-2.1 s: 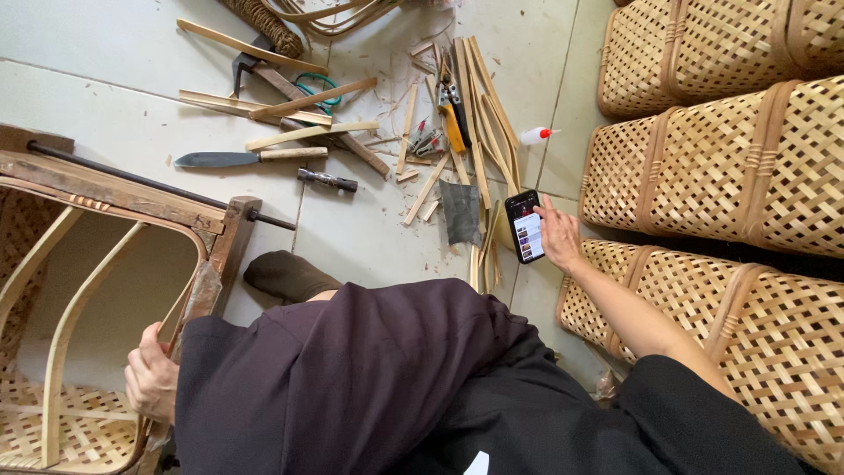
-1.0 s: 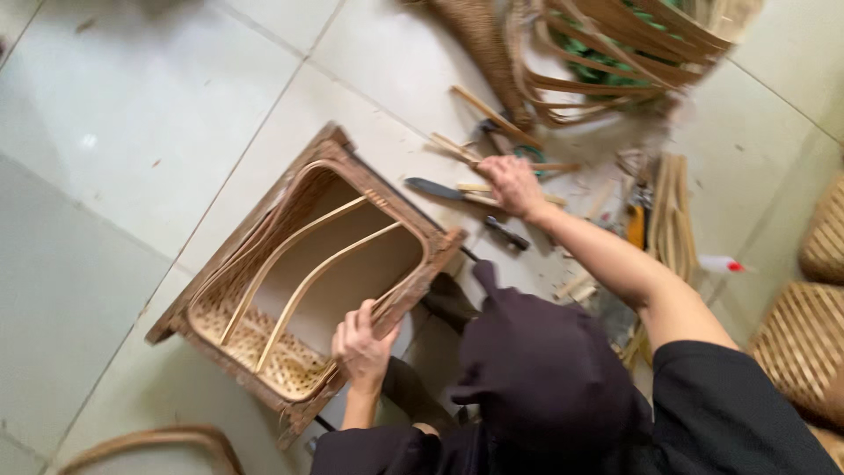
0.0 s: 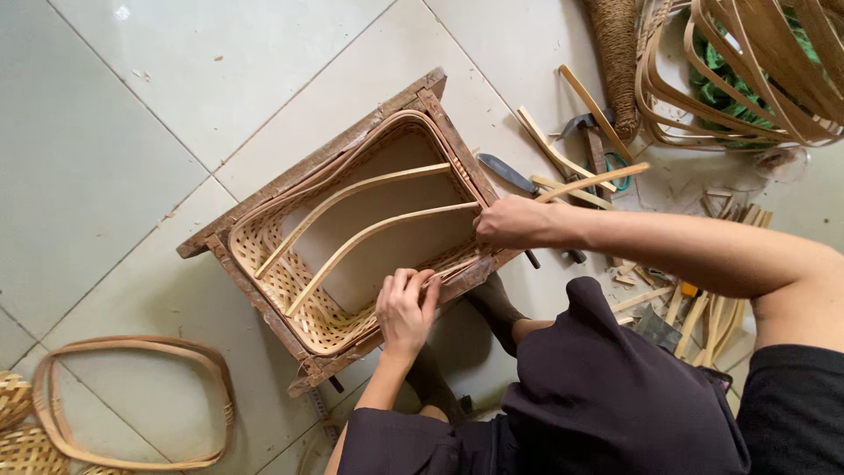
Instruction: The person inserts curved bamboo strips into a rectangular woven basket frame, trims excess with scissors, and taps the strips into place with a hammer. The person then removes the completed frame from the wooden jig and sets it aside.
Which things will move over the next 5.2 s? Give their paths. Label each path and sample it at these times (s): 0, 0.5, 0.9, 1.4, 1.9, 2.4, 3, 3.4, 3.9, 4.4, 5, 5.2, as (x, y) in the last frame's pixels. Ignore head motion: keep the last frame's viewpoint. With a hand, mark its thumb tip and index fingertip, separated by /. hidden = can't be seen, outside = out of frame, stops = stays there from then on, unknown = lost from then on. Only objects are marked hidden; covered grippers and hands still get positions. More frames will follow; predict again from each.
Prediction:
thin curved bamboo strip: (580, 183) (565, 181) (516, 196) (443, 217) (443, 221) (441, 221) (443, 221) (432, 196) stops
pale curved bamboo strip: (557, 156) (557, 156) (557, 156) (557, 156) (557, 156) (557, 156) (557, 156) (520, 174) (469, 201) (408, 232) stops
left hand: (443, 283)/(430, 274) (436, 278)/(428, 278) (452, 301)/(426, 275) (447, 298)/(426, 281) (407, 239)/(401, 262) (344, 171)/(340, 163) (341, 172)/(337, 167) (425, 326)/(394, 301) (420, 331)/(400, 307) (425, 327)/(402, 312) (363, 224)/(341, 201) (336, 172)/(329, 159)
right hand: (482, 245)/(490, 239) (492, 249)/(493, 239) (448, 235)/(443, 220) (400, 116)/(398, 130) (393, 137)/(400, 145) (387, 150)/(391, 153) (383, 158)/(387, 155) (513, 110)/(528, 96) (490, 42)/(487, 48) (360, 159)/(364, 164) (367, 173)/(372, 169) (367, 171)/(373, 164)

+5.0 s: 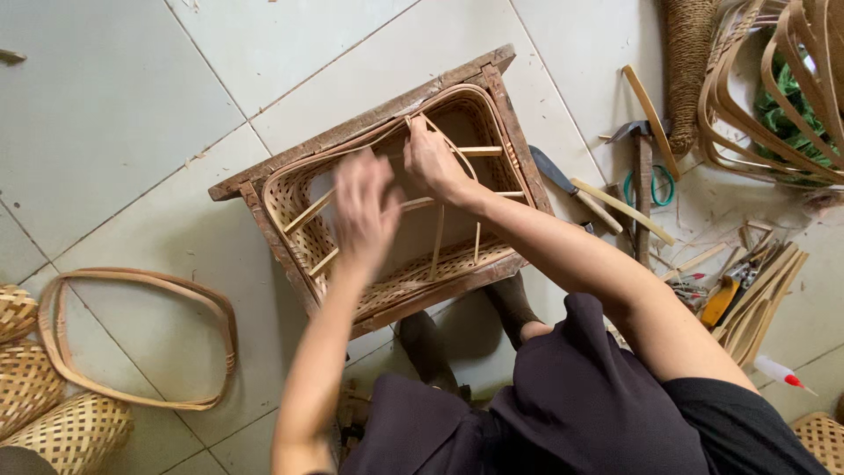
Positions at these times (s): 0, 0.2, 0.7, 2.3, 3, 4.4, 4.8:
pale curved bamboo strip: (440, 205) (443, 204) (444, 201) (426, 194) stops
tan curved bamboo strip: (653, 119) (653, 119) (653, 119) (653, 119) (653, 119) (407, 233) (417, 237)
left hand: (399, 191)/(383, 163) (381, 133)/(377, 118) (380, 130)/(377, 125) (417, 310)/(396, 289) (417, 317)/(401, 291) (351, 149)/(348, 149) (351, 149)/(348, 150)
right hand: (410, 141)/(415, 137) (410, 139)/(418, 133) (410, 142)/(418, 135) (426, 306)/(406, 289) (551, 154)/(546, 137) (359, 158)/(368, 160) (379, 168)/(382, 165)

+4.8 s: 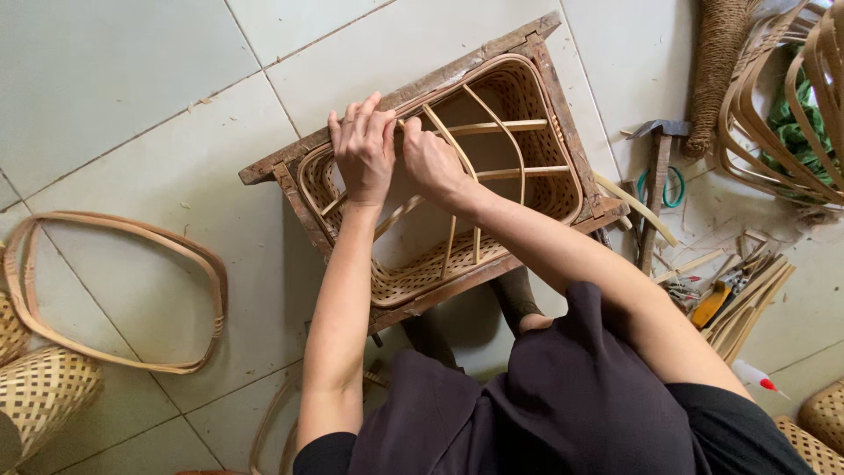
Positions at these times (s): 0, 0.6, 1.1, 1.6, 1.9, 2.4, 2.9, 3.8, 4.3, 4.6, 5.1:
thin curved bamboo strip: (518, 149) (518, 149) (518, 149) (518, 201) (518, 230) (579, 209) (615, 161) (621, 135) (625, 115) stops
pale curved bamboo strip: (468, 168) (468, 168) (468, 168) (468, 168) (477, 200) (541, 132) (594, 75) (594, 83) (633, 112) stops
tan curved bamboo strip: (452, 218) (459, 229) (510, 93) (535, 125) (524, 131) (612, 96) (645, 77) (661, 65) (696, 54) stops
left hand: (391, 116)/(387, 116) (389, 129)/(387, 120) (388, 133)/(381, 123) (391, 121)/(387, 118) (391, 128)/(380, 114) (381, 124)/(388, 125) (405, 134)/(402, 126) (415, 157)/(412, 122) (419, 159)/(419, 126) (414, 163)/(421, 127) (420, 168)/(428, 128)
right hand: (414, 140)/(417, 137) (422, 164)/(419, 120) (495, 96)/(493, 89) (464, 139)/(473, 129) (439, 132)/(455, 132) (556, 83)/(553, 73) (576, 81)/(595, 83) (576, 93)/(583, 79) (665, 182)/(664, 177) (663, 193)/(676, 182) (667, 203)/(681, 192)

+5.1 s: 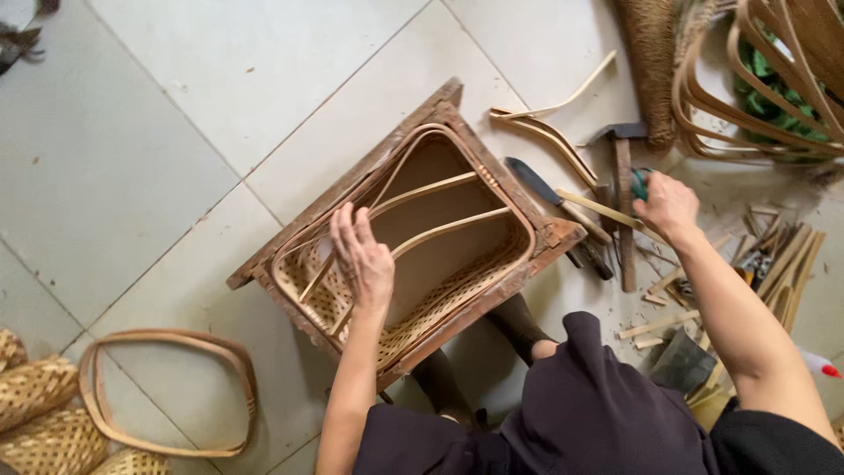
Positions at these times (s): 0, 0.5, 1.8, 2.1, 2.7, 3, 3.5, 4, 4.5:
green-handled scissors: (641, 187) (623, 175) (420, 144) (416, 132) (420, 146) (413, 143) (404, 155) (404, 154) (394, 168)
right hand: (639, 202)/(651, 187) (628, 186)/(630, 158) (433, 151)/(417, 117) (428, 146)/(415, 120) (433, 160)/(418, 125) (431, 150)/(406, 128) (420, 169)/(413, 128) (408, 151)/(411, 128) (403, 181)/(396, 137)

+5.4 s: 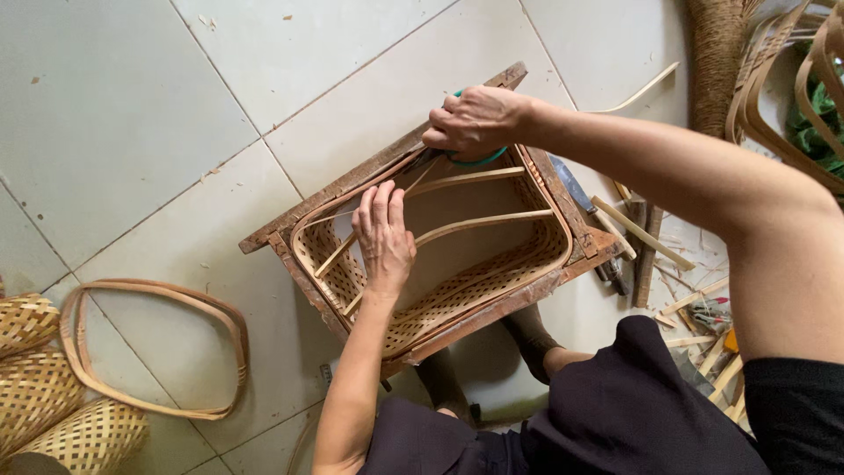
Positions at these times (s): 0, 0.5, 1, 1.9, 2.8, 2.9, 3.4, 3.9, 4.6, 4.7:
green-handled scissors: (448, 149) (438, 156) (416, 177) (426, 170) (415, 175) (411, 166) (405, 178) (401, 179) (381, 185) (379, 187)
left hand: (399, 226)/(396, 189) (403, 228)/(395, 190) (395, 222)/(395, 193) (397, 224)/(396, 193) (398, 226)/(399, 201) (398, 227)/(400, 201) (400, 229)/(400, 209) stops
right hand: (438, 143)/(446, 125) (420, 154)/(429, 134) (408, 174)/(413, 146) (412, 163)/(426, 144) (408, 165)/(417, 146) (411, 163)/(418, 141) (410, 168)/(403, 146) (397, 180)/(403, 154) (384, 178)/(388, 158) (378, 181)/(385, 163)

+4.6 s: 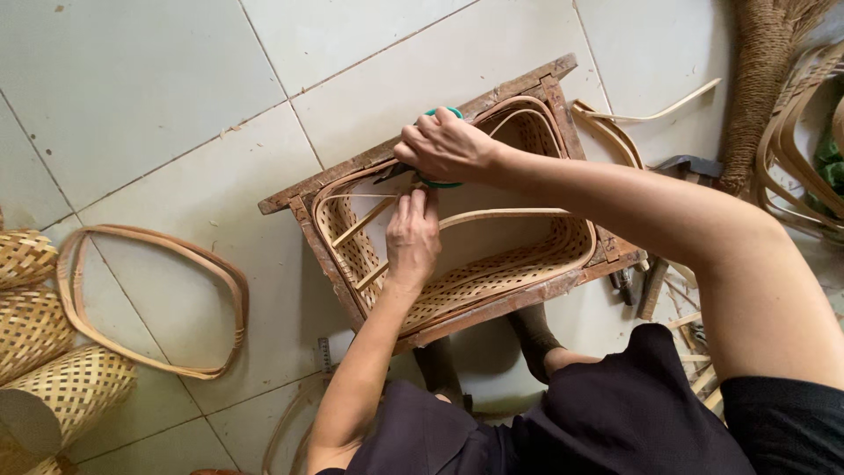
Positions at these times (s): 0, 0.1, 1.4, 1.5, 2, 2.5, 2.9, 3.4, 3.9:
green-handled scissors: (411, 165) (410, 167) (675, 103) (679, 116) stops
left hand: (422, 213)/(425, 198) (423, 211)/(427, 194) (423, 166)/(422, 163) (443, 200)/(442, 195) (470, 320)/(469, 303) (476, 336)/(472, 307) (507, 298)/(509, 282) (424, 170)/(423, 165) (425, 171)/(419, 157)
right hand: (414, 158)/(420, 139) (407, 161)/(417, 143) (664, 115)/(679, 99) (626, 128)/(640, 118) (510, 307)/(497, 296) (524, 317)/(504, 299) (568, 276)/(558, 272) (532, 143)/(530, 109) (531, 120)/(525, 113)

